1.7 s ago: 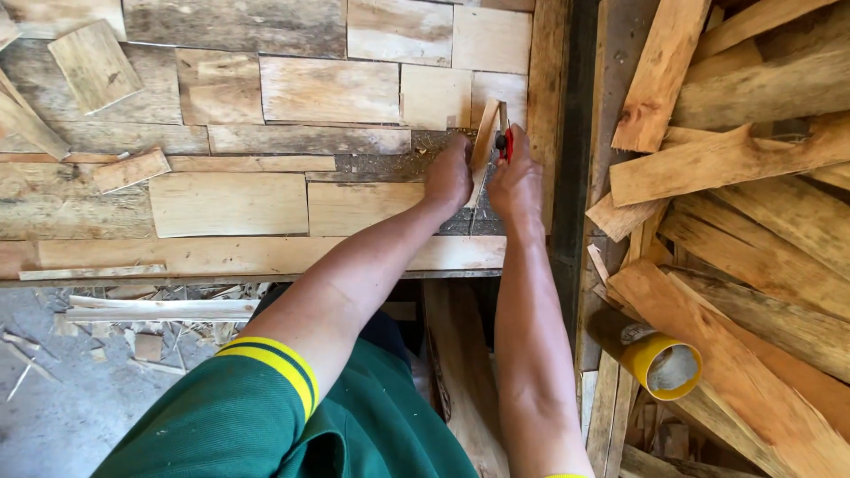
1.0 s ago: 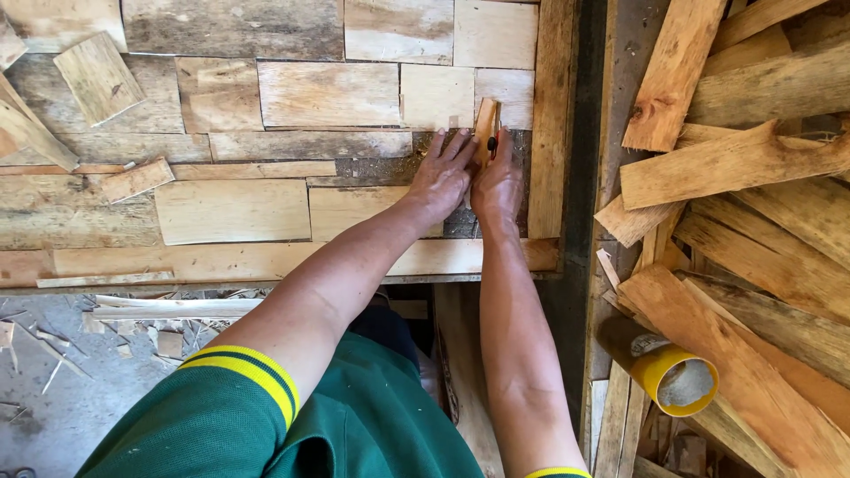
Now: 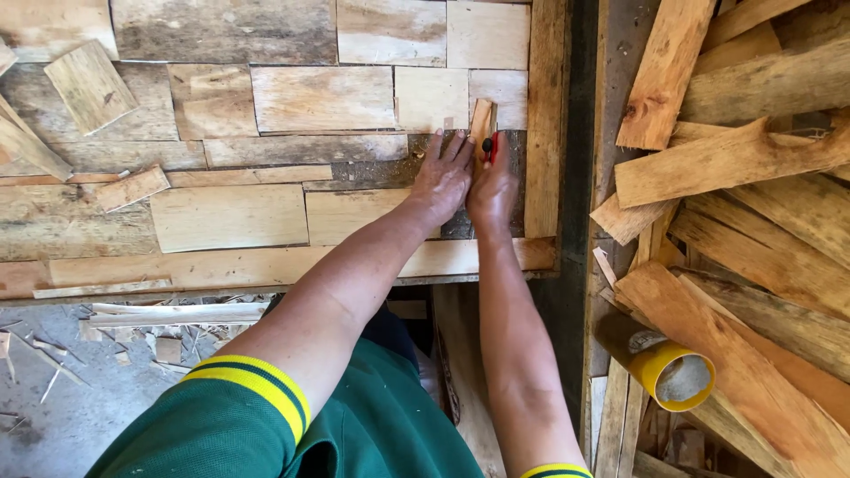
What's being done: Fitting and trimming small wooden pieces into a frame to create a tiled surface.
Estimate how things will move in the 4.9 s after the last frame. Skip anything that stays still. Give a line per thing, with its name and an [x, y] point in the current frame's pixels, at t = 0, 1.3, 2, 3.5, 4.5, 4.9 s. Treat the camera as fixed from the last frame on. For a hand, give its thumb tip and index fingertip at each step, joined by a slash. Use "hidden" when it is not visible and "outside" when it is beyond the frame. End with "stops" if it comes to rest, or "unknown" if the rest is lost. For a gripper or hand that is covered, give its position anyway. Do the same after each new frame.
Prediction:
red utility knife: [491, 146] [490, 138] [491, 139] [482, 184] [477, 220] [472, 250]
left hand: [459, 189]/[470, 167] [453, 184]/[469, 162] [451, 181]/[474, 150] stops
right hand: [495, 156]/[506, 131] [489, 152]/[501, 133] [492, 157]/[501, 125] [483, 207]/[492, 175] [480, 245]/[485, 215] [473, 274]/[482, 244]

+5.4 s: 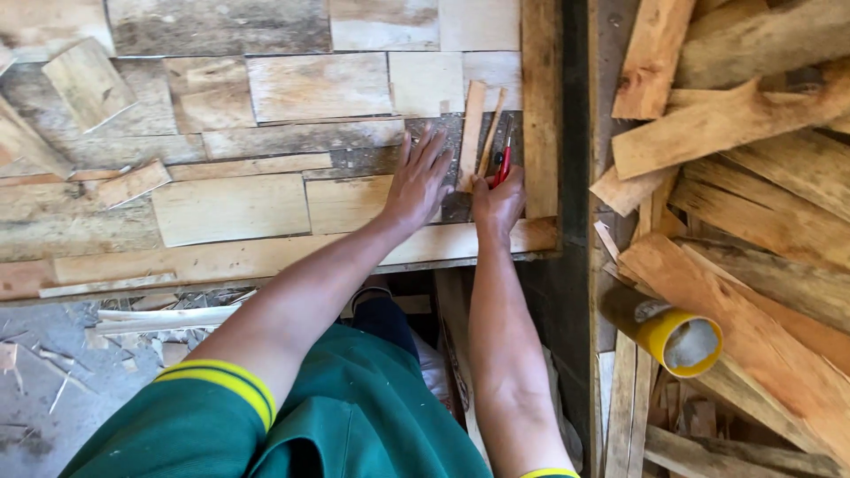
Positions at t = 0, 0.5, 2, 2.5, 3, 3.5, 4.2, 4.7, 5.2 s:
red utility knife: [503, 162] [483, 176] [451, 187] [462, 173] [472, 152] [463, 145] [449, 140] [459, 140] [476, 181]
short narrow wood strip: [471, 135] [472, 137] [383, 174] [381, 184] [382, 162] [381, 159] [374, 156] [380, 156] [357, 157]
left hand: [447, 191]/[450, 153] [386, 222]/[385, 212] [304, 192]/[305, 185] [331, 179]/[335, 174] [328, 195]/[324, 175] [328, 202]/[329, 175] [325, 200]/[328, 178] [332, 196]/[329, 179] [246, 266]/[235, 276]
right hand: [476, 177]/[499, 174] [460, 195]/[476, 190] [435, 203]/[442, 185] [429, 185]/[439, 177] [445, 164]/[452, 160] [443, 159]/[449, 155] [440, 162]/[439, 154] [447, 158]/[448, 151] [458, 185]/[464, 189]

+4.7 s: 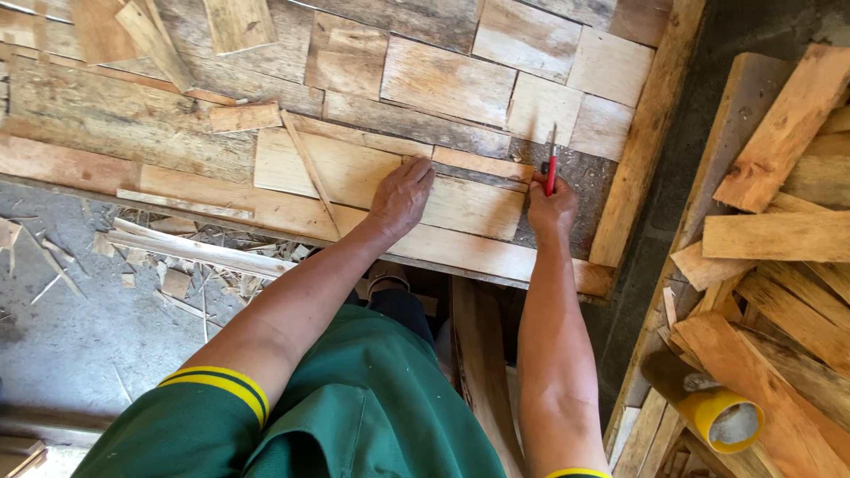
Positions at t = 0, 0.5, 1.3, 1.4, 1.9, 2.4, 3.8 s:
red utility knife: [550, 170] [556, 212] [341, 192] [343, 195] [367, 181] [313, 97] [367, 230]
thin wood sliver: [308, 173] [308, 173] [294, 149] [293, 153] [312, 137] [270, 45] outside
small rectangular wood offcut: [246, 117] [246, 117] [246, 117] [246, 117] [246, 117] [249, 135] outside
left hand: [427, 189]/[430, 172] [387, 236]/[375, 242] [88, 451]/[145, 415] [71, 398]/[133, 371] [28, 219]/[85, 201] [237, 153]/[235, 133] [161, 31]/[142, 18]
right hand: [534, 183]/[535, 177] [538, 211]/[541, 216] [334, 207]/[355, 203] [335, 207]/[352, 205] [345, 195]/[358, 197] [285, 117]/[290, 120] [346, 235]/[353, 232]

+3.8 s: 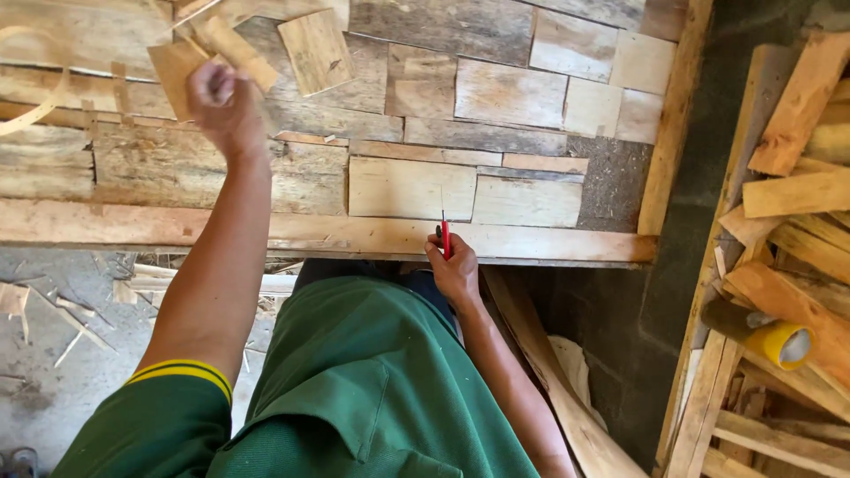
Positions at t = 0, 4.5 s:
small rectangular wood offcut: [228, 41] [313, 93]
left hand: [242, 74]/[223, 63] [534, 247]/[515, 230]

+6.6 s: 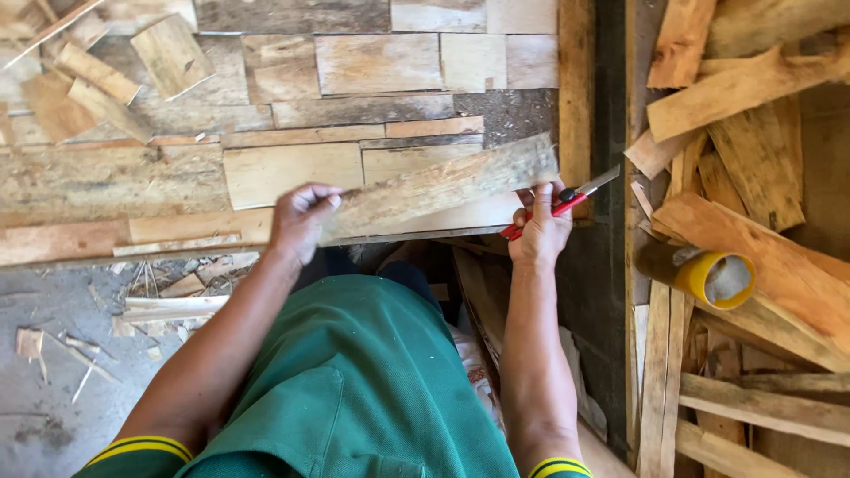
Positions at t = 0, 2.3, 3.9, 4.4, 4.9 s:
red utility knife: [564, 203] hidden hidden hidden [475, 276]
long weathered wood slat: [438, 189] [810, 178] [790, 179] stops
left hand: [341, 201]/[341, 192] [347, 220]/[349, 218] outside unknown
right hand: [543, 183]/[547, 177] outside unknown

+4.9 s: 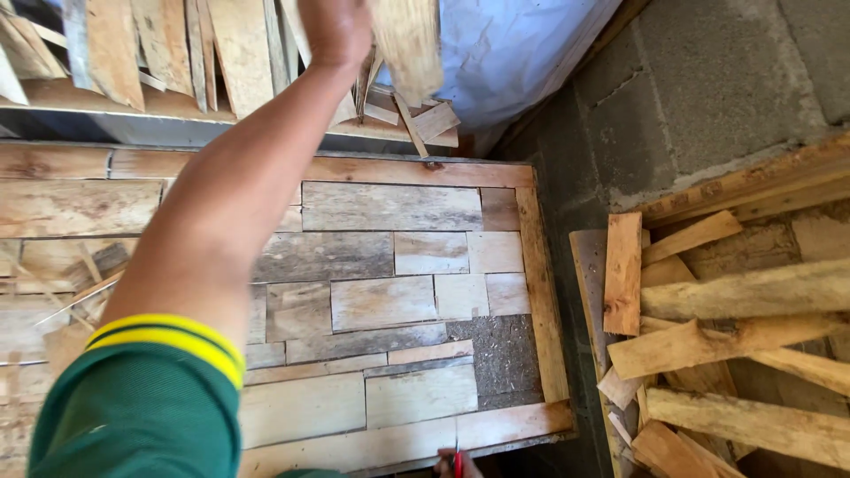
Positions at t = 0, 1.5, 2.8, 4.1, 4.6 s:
red utility knife: [458, 462] [475, 384] [490, 385] [524, 370] [517, 369]
wide wood slat: [408, 46] [448, 348] [476, 346] [501, 338] [495, 339]
left hand: outside [377, 354]/[375, 347] [409, 356]/[402, 347] [422, 390]/[428, 368] [426, 391]/[431, 369]
right hand: [442, 464]/[442, 446] [457, 368]/[471, 364] [467, 378]/[477, 369] [511, 357]/[520, 354] [500, 357]/[505, 354]

